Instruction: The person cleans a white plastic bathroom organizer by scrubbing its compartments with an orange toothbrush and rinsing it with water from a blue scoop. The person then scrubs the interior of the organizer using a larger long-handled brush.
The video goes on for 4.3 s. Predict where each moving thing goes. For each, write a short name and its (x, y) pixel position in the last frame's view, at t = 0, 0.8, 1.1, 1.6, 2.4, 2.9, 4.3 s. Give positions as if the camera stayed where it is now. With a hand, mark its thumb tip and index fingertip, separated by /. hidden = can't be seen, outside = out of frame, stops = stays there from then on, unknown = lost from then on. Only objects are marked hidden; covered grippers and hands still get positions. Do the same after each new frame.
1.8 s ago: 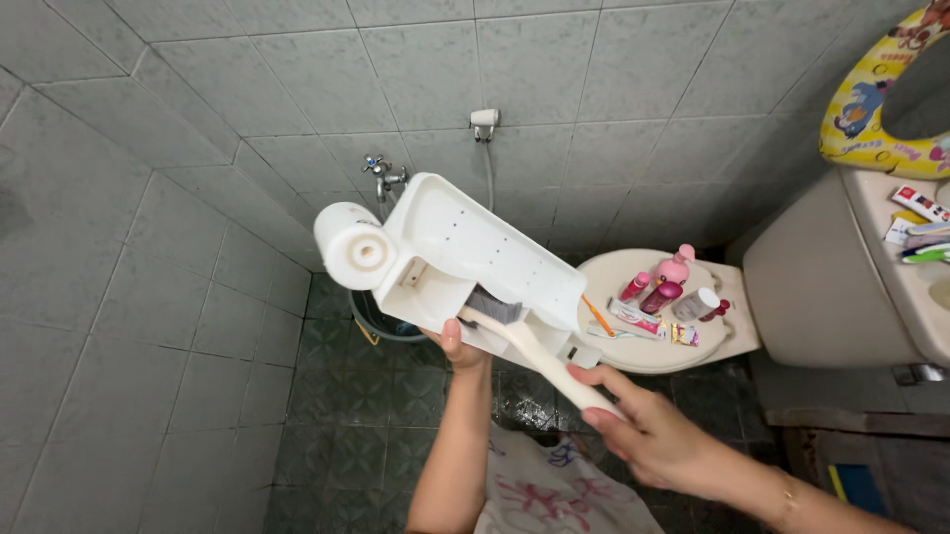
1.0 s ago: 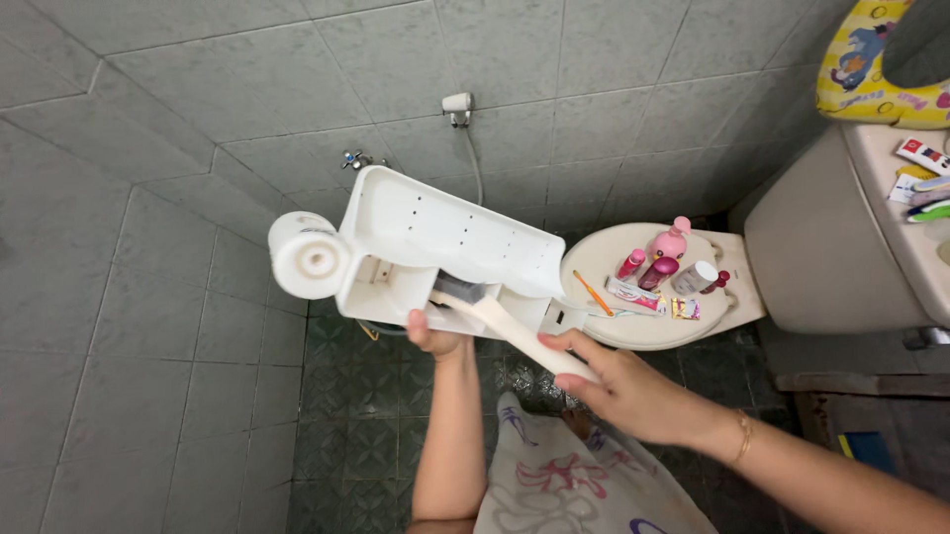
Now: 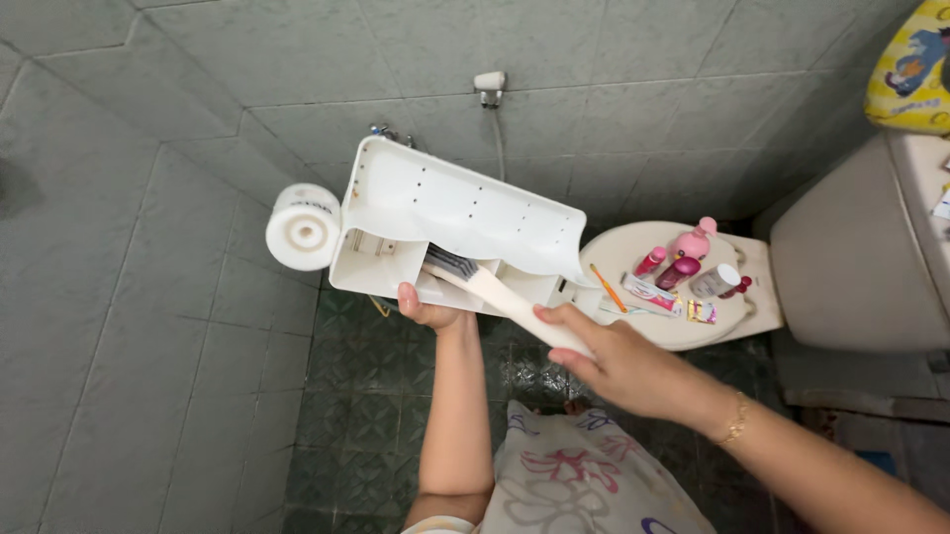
white plastic bathroom organizer: (445, 234) (334, 300) (307, 316) (275, 357) (276, 363) (290, 356) (284, 364)
long-handled white brush with grey bristles: (508, 301) (388, 349) (381, 375) (332, 392) (330, 390) (330, 378) (338, 382)
left hand: (404, 293)/(400, 233) (313, 368)/(296, 315) (294, 384)/(275, 334) (250, 426)/(231, 376) (248, 439)/(229, 390) (262, 435)/(242, 385) (266, 433)/(242, 390)
right hand: (553, 357)/(537, 310) (432, 380)/(417, 350) (414, 392)/(400, 381) (427, 401)/(364, 382) (392, 403)/(362, 373) (383, 390)/(358, 361) (402, 397)/(365, 368)

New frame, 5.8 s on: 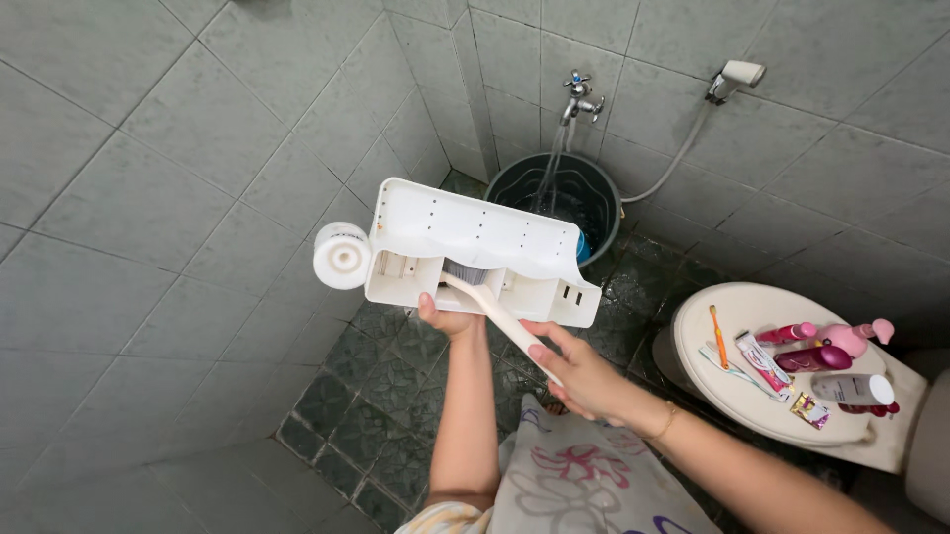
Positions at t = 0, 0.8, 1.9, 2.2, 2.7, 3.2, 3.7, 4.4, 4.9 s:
white plastic bathroom organizer: (469, 255) (465, 249) (437, 263) (434, 253) (454, 252) (451, 276) (487, 297) (587, 329) (611, 402)
long-handled white brush with grey bristles: (502, 319) (493, 307) (470, 321) (479, 304) (482, 302) (601, 280) (607, 239) (571, 352) (548, 413)
left hand: (426, 299)/(425, 256) (417, 297)/(416, 252) (393, 318)/(389, 268) (389, 314)/(384, 262) (398, 296)/(398, 264) (386, 300)/(399, 275) (418, 310)/(424, 278) (555, 303)/(556, 290) (575, 386)/(583, 384)
right hand: (537, 347)/(521, 326) (531, 358)/(518, 313) (519, 368)/(507, 323) (529, 362)/(511, 310) (526, 350)/(512, 305) (658, 350)/(654, 333) (578, 322)/(597, 311) (618, 415)/(621, 397) (611, 461)/(611, 446)

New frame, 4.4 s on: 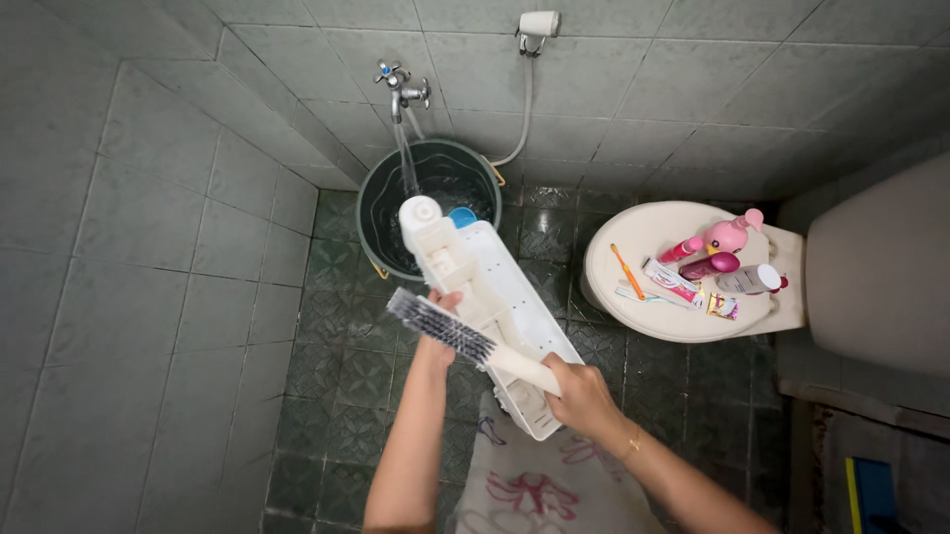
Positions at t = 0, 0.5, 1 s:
white plastic bathroom organizer: (493, 311) (549, 362) (556, 319)
long-handled white brush with grey bristles: (482, 347) (492, 405) (532, 294)
left hand: (454, 297)/(455, 280) (513, 358)/(521, 351) (515, 322)/(522, 315)
right hand: (548, 388)/(543, 371) (564, 423)/(559, 409) (564, 354)/(575, 340)

